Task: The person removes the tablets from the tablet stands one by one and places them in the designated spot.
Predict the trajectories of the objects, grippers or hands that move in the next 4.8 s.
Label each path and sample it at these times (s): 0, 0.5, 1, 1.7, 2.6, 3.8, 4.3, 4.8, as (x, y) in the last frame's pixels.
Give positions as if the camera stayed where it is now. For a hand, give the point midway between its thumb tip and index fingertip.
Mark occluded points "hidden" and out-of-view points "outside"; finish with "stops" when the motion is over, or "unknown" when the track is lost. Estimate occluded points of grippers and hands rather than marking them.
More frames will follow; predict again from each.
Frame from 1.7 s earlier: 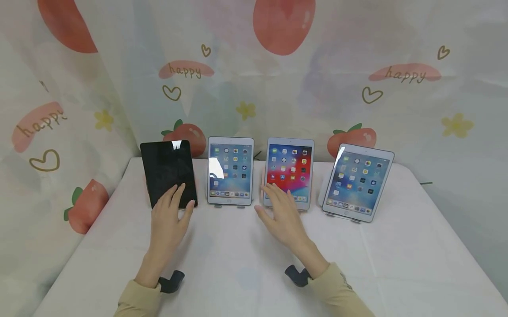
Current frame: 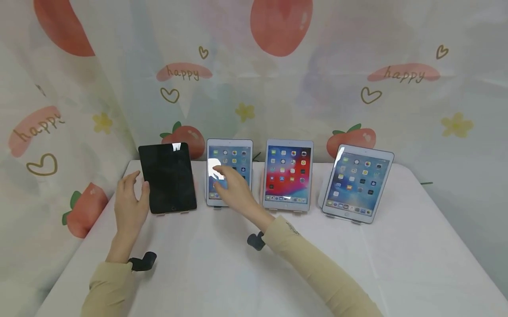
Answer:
black tablet: (168, 178) (168, 178) (168, 178) (168, 178) (167, 178) (167, 186) (168, 200) (170, 217)
left hand: (153, 177) (150, 172) (149, 164) (146, 158) (151, 158) (145, 166) (147, 178) (149, 190)
right hand: (223, 175) (212, 169) (204, 160) (199, 155) (198, 154) (199, 161) (201, 172) (205, 185)

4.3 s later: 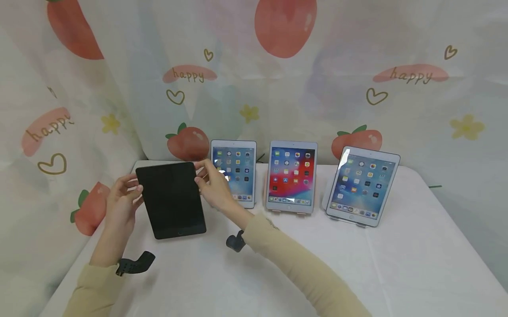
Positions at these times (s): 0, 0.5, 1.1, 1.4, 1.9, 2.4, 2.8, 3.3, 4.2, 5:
black tablet: (172, 200) (174, 217) (175, 234) (174, 238) (174, 243) (174, 249) (175, 251) (174, 252) (178, 254) (178, 254)
left hand: (151, 178) (154, 190) (159, 203) (160, 209) (161, 216) (161, 221) (163, 223) (162, 225) (162, 223) (186, 210)
right hand: (205, 173) (208, 186) (209, 200) (209, 206) (209, 211) (208, 217) (208, 220) (207, 222) (213, 224) (232, 214)

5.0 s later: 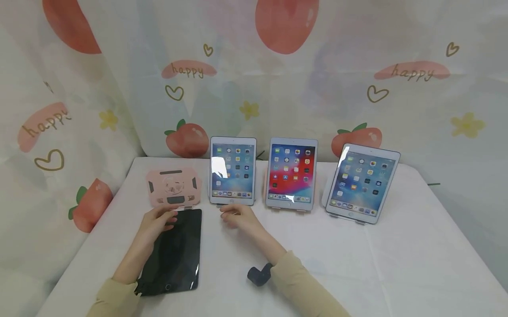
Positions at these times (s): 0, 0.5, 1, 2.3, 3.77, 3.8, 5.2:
white tablet with blue wallpaper: (233, 170) (233, 170) (233, 170) (233, 170) (231, 172) (232, 172) (230, 197)
left hand: (186, 207) (204, 193) (215, 176) (218, 146) (218, 148) (218, 148) (213, 171)
right hand: (232, 212) (243, 196) (255, 178) (265, 146) (264, 145) (264, 145) (264, 165)

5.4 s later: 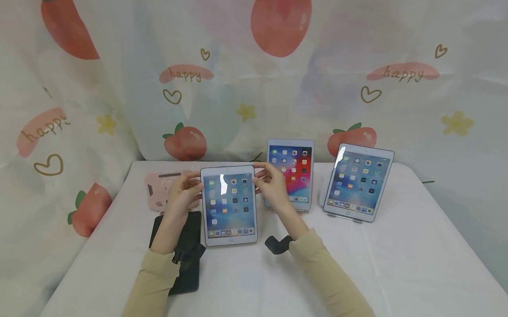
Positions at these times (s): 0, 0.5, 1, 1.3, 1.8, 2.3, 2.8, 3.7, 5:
white tablet with blue wallpaper: (229, 205) (229, 223) (228, 233) (228, 236) (229, 241) (228, 245) stops
left hand: (211, 178) (211, 193) (212, 202) (213, 203) (214, 207) (215, 210) (218, 214) (221, 217) (237, 208)
right hand: (262, 171) (263, 186) (261, 195) (262, 198) (262, 204) (262, 208) (260, 210) (261, 211) (280, 198)

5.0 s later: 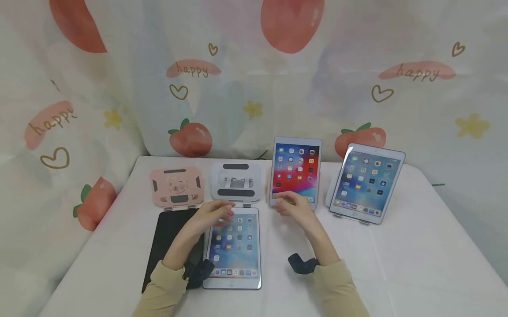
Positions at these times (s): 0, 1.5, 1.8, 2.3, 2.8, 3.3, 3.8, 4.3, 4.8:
left hand: (242, 206) (279, 153) (279, 144) (283, 145) (283, 146) (283, 146) (282, 144) (284, 144) (286, 152)
right hand: (286, 198) (332, 152) (333, 146) (330, 146) (330, 146) (331, 145) (332, 143) (337, 144) (342, 152)

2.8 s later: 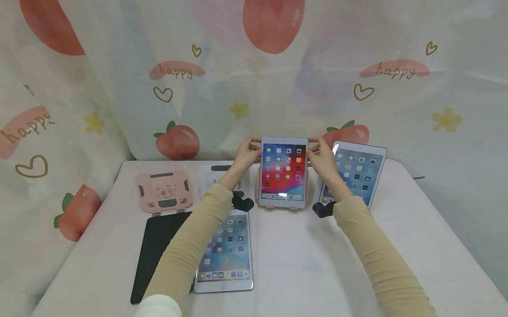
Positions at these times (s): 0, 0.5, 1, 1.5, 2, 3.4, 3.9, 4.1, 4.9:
white tablet with red wallpaper: (283, 172) (284, 172) (283, 170) (286, 170) (289, 179) (290, 224) (289, 235) (288, 238) (285, 244)
left hand: (271, 146) (271, 146) (270, 144) (271, 144) (273, 152) (272, 192) (270, 202) (270, 203) (270, 210)
right hand: (317, 144) (317, 143) (318, 141) (323, 142) (327, 150) (327, 191) (325, 199) (325, 201) (319, 208)

